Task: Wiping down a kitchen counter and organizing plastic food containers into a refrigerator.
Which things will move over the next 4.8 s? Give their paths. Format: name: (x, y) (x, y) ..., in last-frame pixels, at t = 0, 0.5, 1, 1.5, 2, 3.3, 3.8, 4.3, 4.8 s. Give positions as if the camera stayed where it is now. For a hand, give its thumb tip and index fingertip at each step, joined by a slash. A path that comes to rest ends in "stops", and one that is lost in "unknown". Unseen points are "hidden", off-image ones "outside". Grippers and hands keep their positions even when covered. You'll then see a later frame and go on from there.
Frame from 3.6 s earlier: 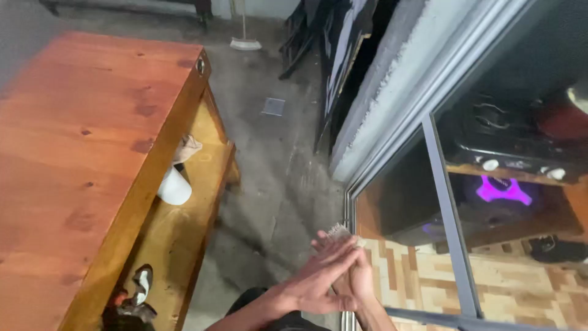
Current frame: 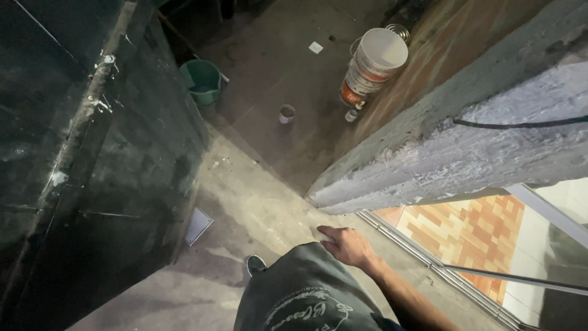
small beige rag: (325, 239) (336, 248) (414, 275) (492, 330) outside outside outside outside outside
dark metal door: hidden hidden (202, 185) (412, 179) hidden hidden hidden hidden hidden
right hand: (325, 245)/(319, 229) (339, 256)/(335, 240) (417, 286)/(413, 271) outside/(491, 327) outside outside outside outside outside

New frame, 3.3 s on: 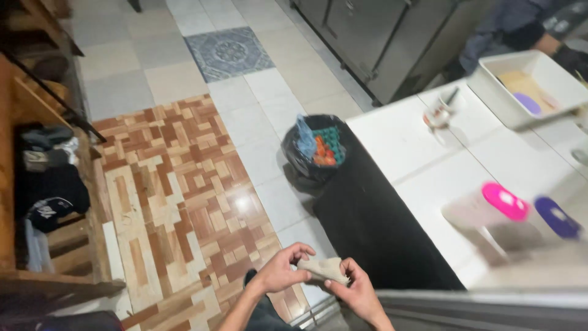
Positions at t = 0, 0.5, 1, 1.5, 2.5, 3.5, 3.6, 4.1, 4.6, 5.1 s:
small beige rag: (323, 269) (239, 139) (227, 48) outside outside outside outside outside outside outside
left hand: (309, 277)/(311, 260) (235, 135)/(234, 134) (217, 30)/(219, 29) outside outside outside outside outside stops
right hand: (327, 283)/(337, 276) (251, 141)/(251, 133) (236, 56)/(232, 52) outside outside outside outside outside outside outside

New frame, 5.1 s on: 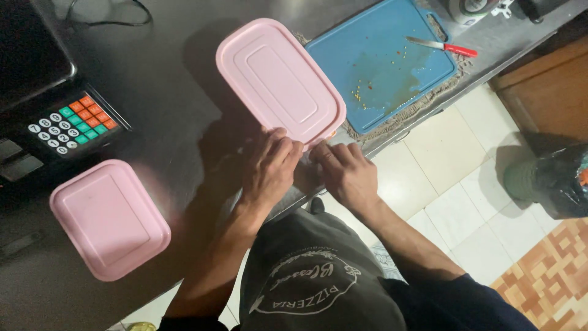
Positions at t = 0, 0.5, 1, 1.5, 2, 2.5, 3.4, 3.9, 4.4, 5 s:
small beige rag: (317, 154) (334, 139) (321, 148) (306, 158) (318, 121) (223, 90) (273, 80) (306, 133) (351, 177) (287, 72)
large pink lidded container: (280, 83) (279, 84) (276, 82) (280, 76) (266, 105) (268, 110) (271, 110) (269, 106) (255, 120) (243, 139)
left hand: (297, 153)/(299, 147) (298, 152)/(298, 146) (301, 152)/(300, 145) (289, 153)/(295, 145) (231, 158)/(225, 145) (221, 123)/(213, 129) (224, 115)/(219, 125) (225, 112)/(220, 122) (218, 114)/(210, 120) (211, 122)/(201, 125)
right hand: (323, 169)/(318, 146) (336, 147)/(334, 130) (326, 161)/(323, 142) (317, 166)/(314, 150) (330, 131)/(320, 116) (238, 102)/(216, 92) (247, 52)/(234, 49) (297, 106)/(296, 102) (339, 171)/(325, 162) (269, 56)/(266, 58)

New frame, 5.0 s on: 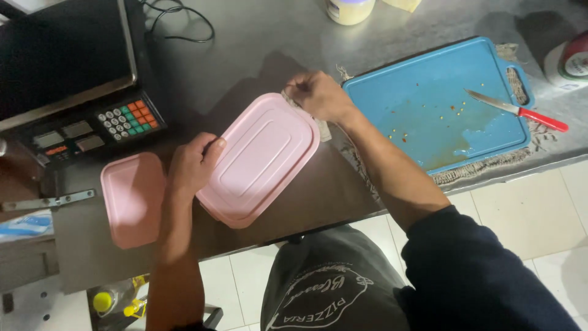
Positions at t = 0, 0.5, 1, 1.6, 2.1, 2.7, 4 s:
small beige rag: (308, 110) (312, 109) (319, 131) (319, 92) (294, 108) (249, 136) (225, 199)
large pink lidded container: (258, 159) (257, 160) (266, 152) (284, 154) (284, 159) (250, 168) (249, 162)
left hand: (223, 142)/(218, 142) (222, 143)/(218, 143) (229, 149)/(225, 154) (248, 89)/(248, 107) (246, 89)/(245, 106) (223, 131)/(213, 102) (236, 209)/(239, 221)
right hand: (290, 93)/(291, 93) (292, 98)/(294, 94) (312, 108)/(318, 104) (306, 83)/(306, 91) (315, 107)/(316, 110) (279, 112)/(266, 100) (259, 181)/(264, 151)

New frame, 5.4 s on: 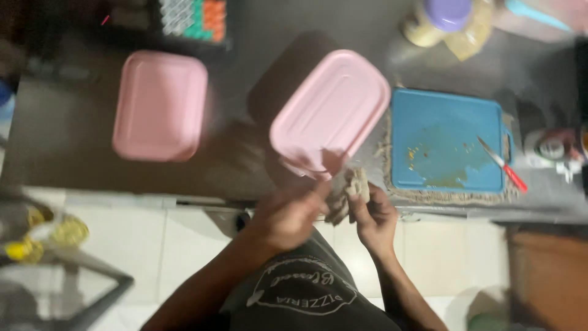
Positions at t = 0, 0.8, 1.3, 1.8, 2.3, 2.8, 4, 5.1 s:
small beige rag: (347, 193) (360, 114) (370, 106) (351, 147) (278, 216) (324, 217) (531, 108) (512, 76)
large pink lidded container: (331, 112) (340, 117) (302, 108) (302, 108) (303, 101) (319, 111) outside outside
red-handled knife: (503, 165) (503, 165) (503, 165) (503, 165) (503, 165) (503, 165) (503, 165) (518, 155)
left hand: (318, 205)/(325, 177) (302, 135)/(285, 100) (250, 83)/(242, 83) (247, 80)/(238, 83) (246, 91)/(238, 101) (271, 138)/(272, 144) (357, 85)/(346, 88) (383, 182)/(371, 175)
right hand: (353, 196)/(352, 184) (378, 107)/(368, 103) (396, 100)/(392, 89) (377, 120)/(368, 118) (307, 203)/(292, 194) (344, 219)/(332, 202) (573, 114)/(571, 99) (528, 163)/(528, 161)

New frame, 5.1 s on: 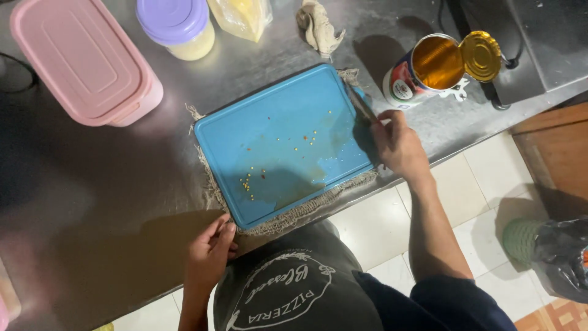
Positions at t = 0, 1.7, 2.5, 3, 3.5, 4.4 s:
blue cutting board: (285, 145) (287, 161) (490, 287) outside outside outside
red-handled knife: (371, 116) (418, 167) outside outside outside outside
right hand: (376, 126)/(381, 120) (409, 182)/(406, 180) outside outside outside outside

